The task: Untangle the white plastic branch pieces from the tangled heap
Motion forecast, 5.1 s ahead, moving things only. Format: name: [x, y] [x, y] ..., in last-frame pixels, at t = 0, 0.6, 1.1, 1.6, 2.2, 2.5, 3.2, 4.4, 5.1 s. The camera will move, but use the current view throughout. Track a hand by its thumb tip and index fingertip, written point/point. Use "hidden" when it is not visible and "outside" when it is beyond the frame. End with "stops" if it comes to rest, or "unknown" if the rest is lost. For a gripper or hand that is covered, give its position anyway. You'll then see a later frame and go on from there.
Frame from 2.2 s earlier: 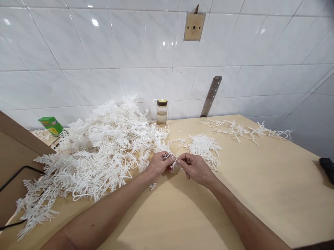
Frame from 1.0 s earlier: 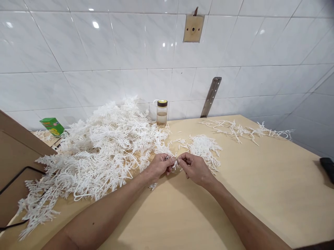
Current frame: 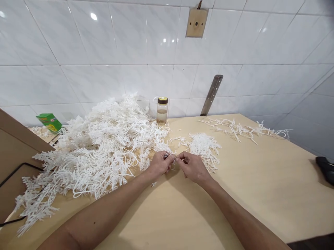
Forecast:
small white plastic sprig: [175, 159] [174, 161] [174, 158] [174, 159] [174, 161] [174, 162] [167, 147] hidden hidden
left hand: [177, 155]/[171, 162] [174, 158]/[170, 162] [175, 156]/[169, 162] [175, 153]/[170, 161] [177, 154]/[170, 163] [177, 155]/[171, 162] [172, 149]/[168, 156] [195, 184]/[179, 194] [175, 151]/[173, 146]
right hand: [177, 159]/[177, 163] [178, 160]/[178, 164] [187, 155]/[187, 158] [174, 158]/[176, 164] [175, 160]/[176, 163] [175, 160]/[175, 162] [175, 173]/[173, 178] [187, 148]/[189, 153] [186, 152]/[184, 151]

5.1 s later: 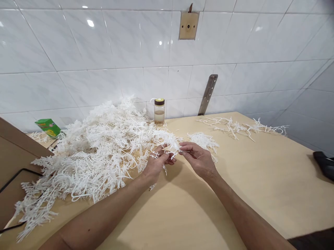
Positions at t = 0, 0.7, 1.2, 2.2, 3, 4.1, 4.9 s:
white plastic leafy branch: [171, 144] [172, 153] [178, 152] [173, 153] [174, 156] [175, 154] [174, 160]
left hand: [173, 151]/[170, 146] [172, 152]/[169, 152] [173, 153]/[169, 154] [170, 148]/[168, 157] [171, 150]/[169, 154] [174, 152]/[173, 158] [175, 157]/[173, 154]
right hand: [183, 152]/[181, 151] [183, 156]/[184, 153] [181, 155]/[181, 160] [176, 160]/[180, 165] [178, 165]/[181, 168] [180, 162]/[180, 163] [184, 155]/[185, 158]

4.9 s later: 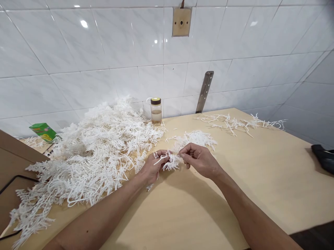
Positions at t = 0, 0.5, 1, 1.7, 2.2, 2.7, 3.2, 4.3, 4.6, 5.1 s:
white plastic leafy branch: [172, 160] [173, 159] [180, 155] [184, 146] [178, 151] [179, 162] [175, 156] [172, 152] [173, 153] [175, 156]
left hand: [173, 156]/[171, 154] [175, 156]/[169, 156] [173, 154]/[169, 154] [163, 143]/[160, 150] [167, 146]/[165, 152] [169, 148]/[165, 154] [173, 154]/[168, 153] [167, 155]/[165, 152] [169, 148]/[164, 153] [169, 169]/[164, 150]
right hand: [181, 155]/[183, 157] [175, 159]/[175, 161] [182, 152]/[186, 158] [198, 137]/[199, 140] [184, 146]/[185, 148] [183, 153]/[185, 157] [181, 152]/[180, 157] [183, 149]/[185, 155] stops

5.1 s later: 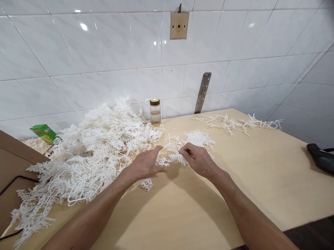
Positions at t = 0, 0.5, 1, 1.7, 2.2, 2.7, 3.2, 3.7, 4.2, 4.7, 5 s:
white plastic leafy branch: [174, 156] [173, 154] [172, 157] [173, 156] [174, 159] [179, 170] [175, 158] [174, 163] [176, 161] [176, 166] [172, 163]
left hand: [167, 169]/[162, 150] [158, 175]/[157, 154] [154, 162]/[158, 150] [163, 163]/[164, 168] [175, 161]/[172, 162] [182, 168]/[178, 173] [170, 158]/[168, 160] [171, 162]/[168, 160] [172, 159]/[167, 162] [174, 159]/[172, 165] [168, 156]/[167, 161]
right hand: [181, 151]/[184, 156] [181, 151]/[182, 155] [180, 155]/[179, 159] [176, 155]/[176, 160] [175, 156]/[175, 162] [174, 155]/[175, 159] [186, 143]/[185, 146] [178, 151]/[176, 149] [179, 152]/[178, 154] [178, 151]/[178, 154] [177, 156]/[174, 154]

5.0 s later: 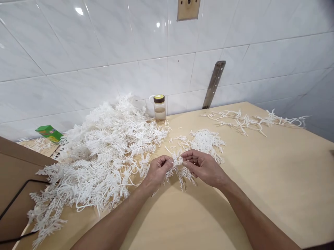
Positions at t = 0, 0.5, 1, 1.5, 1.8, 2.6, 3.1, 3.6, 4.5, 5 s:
right hand: [184, 162]/[182, 158] [184, 161]/[185, 165] [187, 156]/[187, 157] [178, 161]/[177, 162] [178, 161]/[177, 162] [179, 162]/[177, 162] [179, 163]/[177, 164] [181, 165]/[181, 167] [192, 151]/[188, 150] [182, 162]/[176, 159]

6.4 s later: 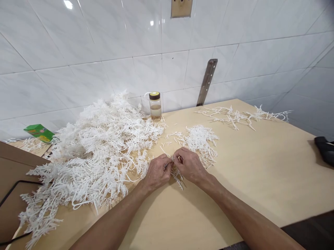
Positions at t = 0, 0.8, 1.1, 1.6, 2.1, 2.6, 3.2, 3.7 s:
white plastic leafy branch: [176, 172] [176, 170] [176, 172] [177, 162] [176, 167] [176, 169] [176, 171] [178, 164]
left hand: [169, 164]/[171, 171] [171, 160]/[170, 168] [170, 160]/[169, 168] [170, 158]/[169, 165] [169, 159]/[172, 163] [169, 161]/[173, 163] [168, 162]/[173, 165] [169, 158]/[171, 162]
right hand: [176, 157]/[175, 161] [176, 157]/[173, 160] [175, 156]/[175, 160] [194, 143]/[193, 145] [175, 155]/[173, 153] [176, 159]/[174, 159] [176, 158]/[175, 160] [189, 147]/[189, 148]

